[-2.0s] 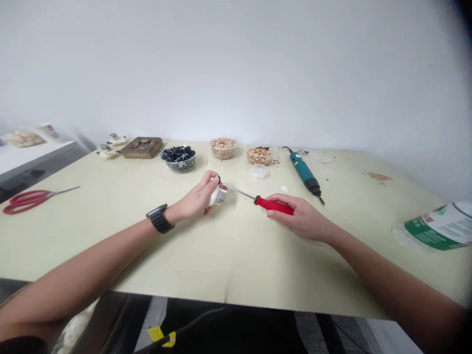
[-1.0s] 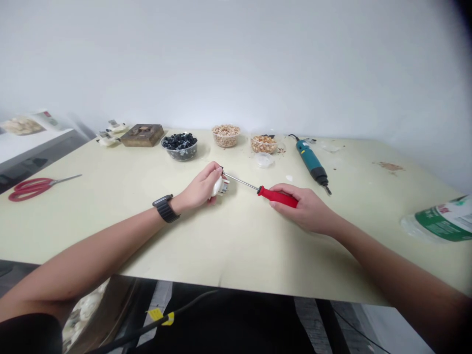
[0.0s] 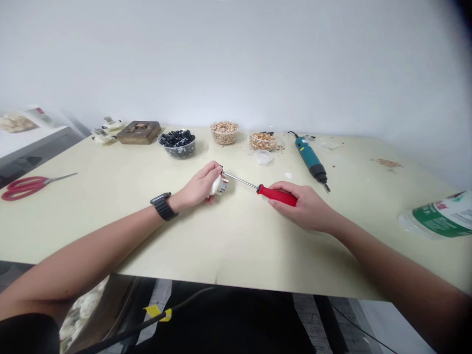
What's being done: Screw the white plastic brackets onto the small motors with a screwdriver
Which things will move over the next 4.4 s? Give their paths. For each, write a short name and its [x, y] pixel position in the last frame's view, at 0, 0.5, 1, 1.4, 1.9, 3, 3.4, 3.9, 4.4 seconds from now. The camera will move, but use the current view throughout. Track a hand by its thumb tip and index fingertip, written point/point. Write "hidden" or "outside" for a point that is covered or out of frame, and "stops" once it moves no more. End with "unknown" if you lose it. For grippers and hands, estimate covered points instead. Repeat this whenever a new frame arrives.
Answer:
left hand: [223, 166]/[221, 176] [223, 165]/[226, 181] [223, 165]/[228, 185] [224, 166]/[228, 185] [223, 163]/[226, 182] [221, 161]/[226, 180] [223, 163]/[226, 182] stops
right hand: [270, 201]/[268, 196] [271, 201]/[269, 196] [276, 198]/[273, 188] [276, 199]/[273, 193] [271, 198]/[269, 209] [275, 194]/[268, 192] [270, 201]/[271, 213] [279, 200]/[276, 192] [277, 196]/[276, 200]

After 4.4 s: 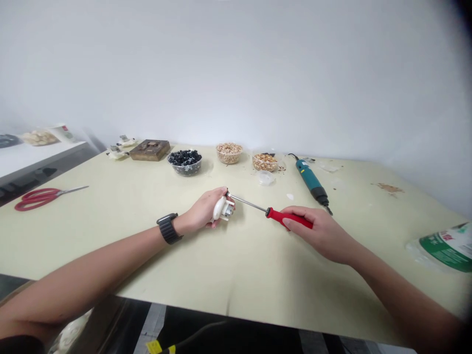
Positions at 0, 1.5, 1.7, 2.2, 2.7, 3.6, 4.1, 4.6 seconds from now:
right hand: [281, 219]/[279, 222] [284, 219]/[282, 220] [280, 222]/[277, 217] [280, 221]/[279, 212] [280, 220]/[279, 210] [277, 221]/[282, 212] [279, 221]/[275, 212] [277, 221]/[277, 214]

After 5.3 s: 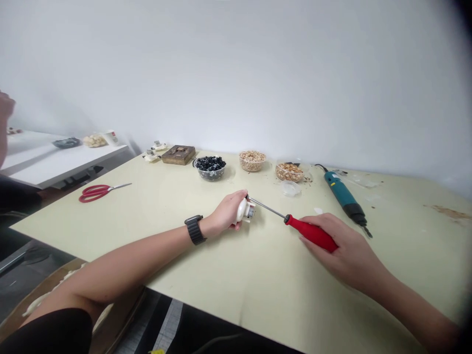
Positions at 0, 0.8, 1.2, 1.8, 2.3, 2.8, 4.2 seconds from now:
right hand: [304, 236]/[301, 223] [303, 240]/[304, 228] [305, 238]/[305, 225] [302, 241]/[302, 236] [302, 245]/[308, 234] [306, 238]/[302, 229] [302, 241]/[304, 231]

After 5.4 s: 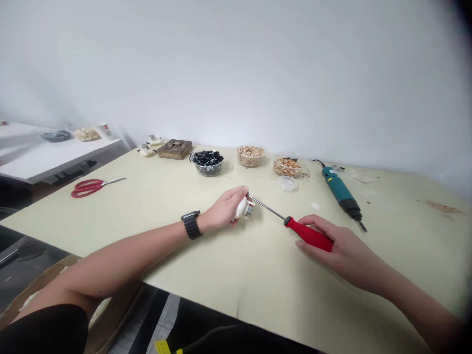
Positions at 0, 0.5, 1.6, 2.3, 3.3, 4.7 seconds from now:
red-handled screwdriver: [293, 224] [293, 222] [298, 219] [299, 223] [299, 234] [304, 234]
small motor with white plastic bracket: [245, 207] [244, 209] [245, 212] [267, 263] [269, 272] [270, 276]
left hand: [250, 186]/[250, 203] [250, 187]/[251, 205] [250, 191]/[254, 209] [286, 236]/[283, 264] [284, 239]/[285, 276] [281, 257]/[290, 284]
right hand: [297, 239]/[297, 231] [299, 234]/[300, 229] [304, 229]/[302, 224] [288, 247]/[281, 226] [288, 256]/[288, 249] [292, 265]/[291, 251]

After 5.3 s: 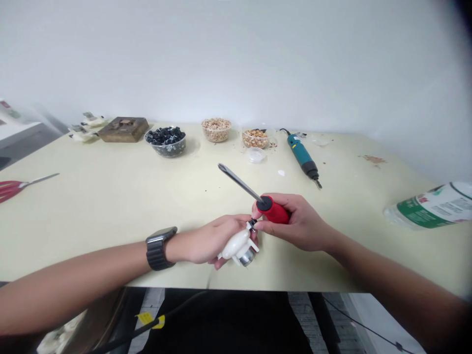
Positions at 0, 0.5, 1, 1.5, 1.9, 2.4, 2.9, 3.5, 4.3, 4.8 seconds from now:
red-handled screwdriver: [266, 205] [266, 204] [263, 207] [255, 210] [256, 208] [258, 203] [258, 201] [260, 199] [236, 188] [239, 191]
small motor with white plastic bracket: [240, 247] [240, 244] [239, 238] [238, 244] [243, 238] [248, 234] [247, 235] [246, 230] [224, 198] [230, 199]
left hand: [249, 221]/[257, 247] [254, 214]/[257, 234] [253, 209]/[256, 226] [250, 216]/[254, 239] [262, 245]/[259, 226] [262, 221]/[256, 226] [250, 203]/[258, 227] [249, 199]/[255, 220] [219, 171]/[231, 186] [223, 172]/[242, 185]
right hand: [255, 227]/[255, 220] [255, 222]/[257, 216] [254, 226]/[252, 216] [250, 230]/[250, 216] [251, 229]/[251, 218] [253, 225]/[253, 214] [252, 223]/[253, 216] [253, 222]/[252, 211] [219, 213]/[225, 181] [230, 211]/[223, 188]

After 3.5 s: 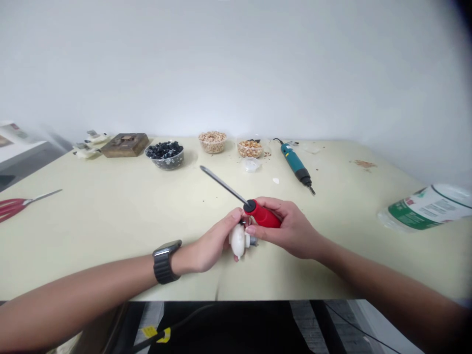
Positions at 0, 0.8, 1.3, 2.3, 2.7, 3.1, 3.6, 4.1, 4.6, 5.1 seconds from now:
red-handled screwdriver: [253, 207] [231, 198] [233, 200] [243, 193] [241, 195] stops
small motor with white plastic bracket: [241, 239] [220, 208] [226, 209] [234, 205] stops
left hand: [242, 208]/[250, 228] [214, 183]/[226, 197] [218, 184]/[237, 194] [225, 200]/[220, 191] [226, 203]/[221, 193] [228, 203]/[225, 192] [222, 196]/[225, 192] [226, 204]/[224, 192] [226, 201]/[222, 193] [225, 199]/[221, 193]
right hand: [247, 230]/[246, 220] [215, 223]/[220, 192] [226, 220]/[219, 198] [238, 216]/[228, 197] [240, 217]/[232, 207] [240, 215]/[225, 199] [240, 216]/[229, 202] [240, 216]/[230, 202] [238, 216]/[232, 206] [237, 217]/[228, 205]

